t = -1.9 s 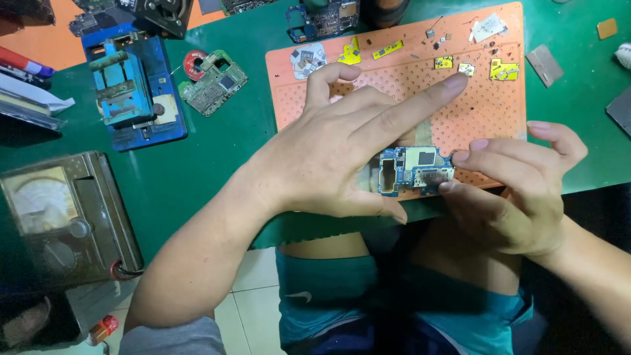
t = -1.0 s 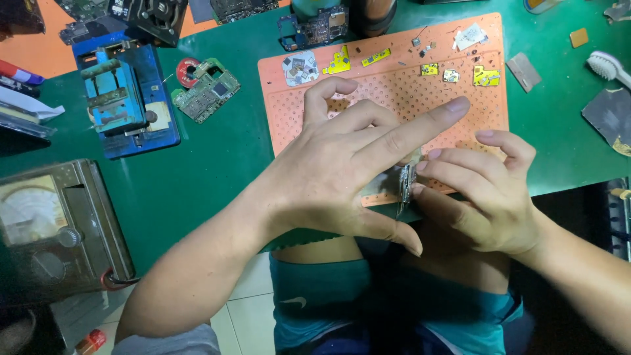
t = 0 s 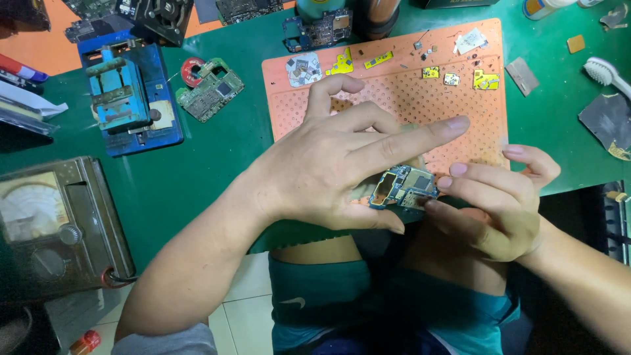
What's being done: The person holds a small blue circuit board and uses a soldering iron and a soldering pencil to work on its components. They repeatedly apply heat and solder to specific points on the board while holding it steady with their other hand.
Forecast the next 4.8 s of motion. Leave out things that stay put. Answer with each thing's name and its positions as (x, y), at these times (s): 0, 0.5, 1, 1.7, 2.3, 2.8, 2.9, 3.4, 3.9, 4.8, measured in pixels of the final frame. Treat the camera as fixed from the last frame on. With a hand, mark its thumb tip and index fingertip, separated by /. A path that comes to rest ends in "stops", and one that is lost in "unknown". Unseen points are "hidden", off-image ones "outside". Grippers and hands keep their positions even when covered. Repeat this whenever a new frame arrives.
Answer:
small blue circuit board: (406, 187) (403, 187) (406, 177) (385, 160) (386, 189) (372, 163) (373, 161) (380, 167) (390, 167) (383, 154)
left hand: (407, 236)/(447, 131) (408, 224)/(442, 127) (411, 204)/(439, 83) (391, 169)/(413, 65) (417, 231)/(412, 182) (186, 266)/(171, 272) (190, 244)/(182, 247) (209, 255)/(149, 278) (259, 253)/(260, 254) outside
right hand: (439, 206)/(430, 207) (432, 202)/(431, 204) (426, 198)/(429, 204) (423, 196)/(425, 193) (391, 193)/(408, 163) (402, 183)/(397, 152) (403, 183)/(405, 151) (413, 199)/(419, 172) (428, 201)/(437, 171) outside

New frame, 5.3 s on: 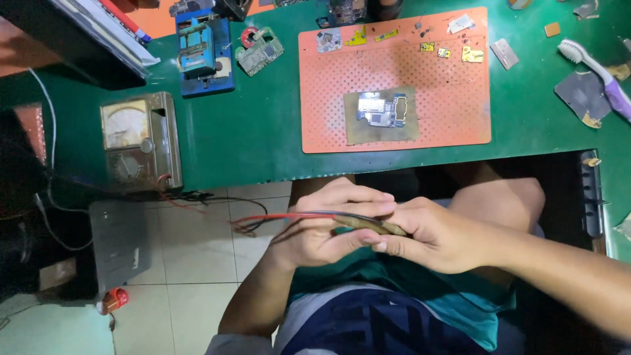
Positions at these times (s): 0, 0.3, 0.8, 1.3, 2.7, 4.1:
brown probe with red lead: (363, 224) (307, 228) (361, 55) (354, 64) (358, 60) (360, 59)
brown probe with black lead: (388, 228) (457, 176) (488, 167) (472, 145) (449, 140) (438, 138)
left hand: (375, 235)/(388, 208) (314, 224)/(318, 251) (386, 82)/(397, 86) (373, 95)/(376, 77) (372, 84)/(375, 73) (367, 90)/(363, 87)
right hand: (379, 247)/(390, 249) (429, 169)/(418, 143) (471, 158)/(429, 152) (437, 133)/(448, 105) (405, 127)/(404, 117) (416, 133)/(415, 117)

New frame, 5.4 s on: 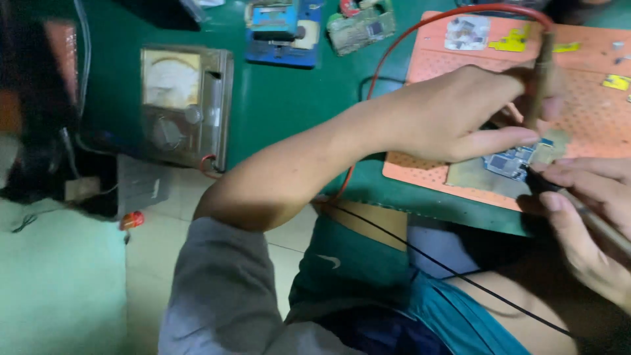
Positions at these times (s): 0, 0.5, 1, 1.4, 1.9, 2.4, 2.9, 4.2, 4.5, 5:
brown probe with red lead: (538, 87) (537, 84) (531, 84) (531, 84) (533, 89) (533, 93) (529, 99) (523, 82) stops
brown probe with black lead: (588, 215) (565, 197) (626, 240) outside (626, 250) (573, 220) (578, 224) (580, 224) (584, 224) (578, 238)
left hand: (534, 142)/(493, 124) (529, 138)/(523, 127) (537, 137)/(529, 126) (539, 135)/(550, 119) (535, 135)/(558, 112) (517, 158)/(542, 95) (501, 156)/(501, 125) (500, 142)/(517, 112) (505, 145)/(519, 109) (506, 139)/(523, 112)
right hand: (555, 195)/(557, 170) (553, 197)/(552, 173) (560, 199)/(554, 181) (571, 200)/(562, 185) (582, 190)/(567, 169) (528, 179)/(556, 169) (531, 181)/(559, 182) (536, 180)/(557, 184) (539, 180)/(565, 182) (546, 187)/(556, 198)

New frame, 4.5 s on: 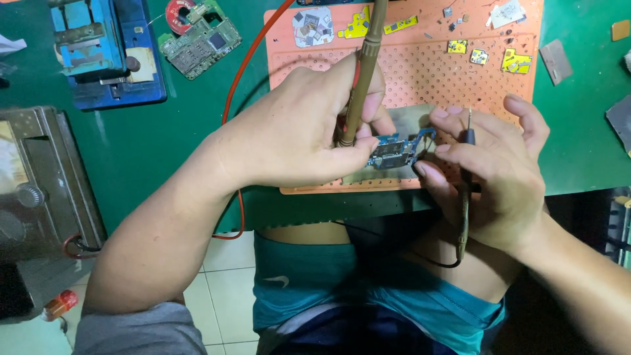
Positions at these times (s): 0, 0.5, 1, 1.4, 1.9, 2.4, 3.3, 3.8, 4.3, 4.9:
small blue circuit board: (398, 151) (403, 152) (406, 168) (403, 163) (399, 162) (399, 162) (401, 162) (401, 161) (407, 155) (415, 154)
brown probe with red lead: (363, 79) (362, 78) (360, 64) (355, 71) (355, 70) (353, 70) (352, 69) (354, 69) (353, 65) (352, 64)
brown probe with black lead: (465, 193) (464, 209) (465, 230) (456, 222) (453, 222) (453, 221) (455, 220) (455, 222) (464, 225) (481, 217)
left hand: (369, 145)/(368, 107) (367, 139)/(371, 110) (378, 134)/(362, 108) (374, 138)/(359, 110) (369, 134)/(360, 110) (371, 134)/(359, 107) (371, 133)/(360, 108) (369, 131)/(360, 107) (373, 130)/(354, 108) (380, 133)/(358, 104)
right hand: (421, 160)/(440, 157) (427, 167)/(438, 174) (450, 228)/(453, 217) (432, 217)/(439, 211) (429, 225)/(431, 211) (431, 223)/(431, 210) (438, 218)/(431, 205) (438, 217)/(430, 207) (447, 210)/(445, 191) (453, 181)/(465, 184)

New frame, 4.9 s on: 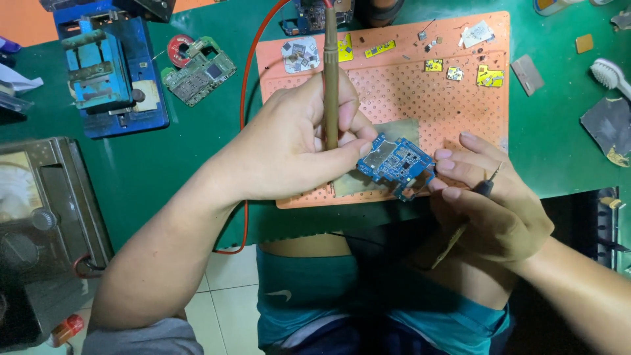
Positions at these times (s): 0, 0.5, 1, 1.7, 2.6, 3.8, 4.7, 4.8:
brown probe with black lead: (463, 222) (465, 221) (464, 219) (463, 220) (459, 211) stops
left hand: (361, 149)/(338, 124) (360, 149)/(335, 124) (354, 147)/(338, 123) (365, 152)/(339, 127) (364, 165)/(349, 137) stops
right hand: (436, 189)/(447, 192) (438, 191)/(453, 190) (436, 189)/(451, 191) (436, 190)/(449, 191) (427, 186)/(451, 176) (422, 197)/(444, 175) stops

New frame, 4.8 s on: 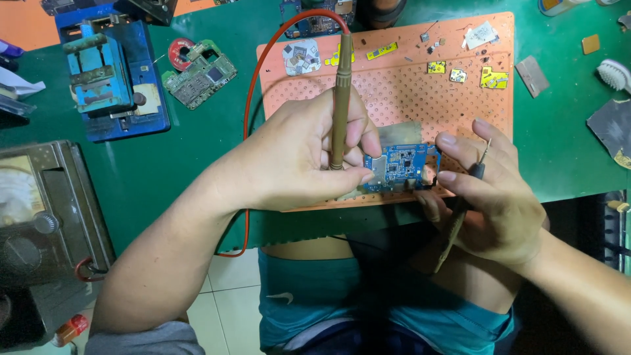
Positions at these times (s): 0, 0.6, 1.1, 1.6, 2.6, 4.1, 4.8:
small blue circuit board: (400, 168) (400, 169) (401, 170) (400, 168) (389, 164) (386, 171) (405, 170)
brown probe with red lead: (341, 101) (341, 102) (341, 103) (343, 102) (343, 98) (325, 94) (332, 95)
brown probe with black lead: (458, 217) (459, 218) (460, 219) (458, 218) (438, 207) (431, 209) (460, 216)
left hand: (364, 174)/(349, 143) (365, 175)/(349, 148) (364, 176)/(349, 149) (364, 176)/(349, 146) (346, 153)/(338, 142) (358, 137)/(342, 120) (361, 151)/(341, 120)
right hand: (424, 201)/(444, 183) (425, 200)/(447, 183) (424, 205)/(445, 187) (425, 201)/(442, 182) (407, 190)/(417, 170) (400, 181)/(409, 174) (416, 196)/(455, 196)

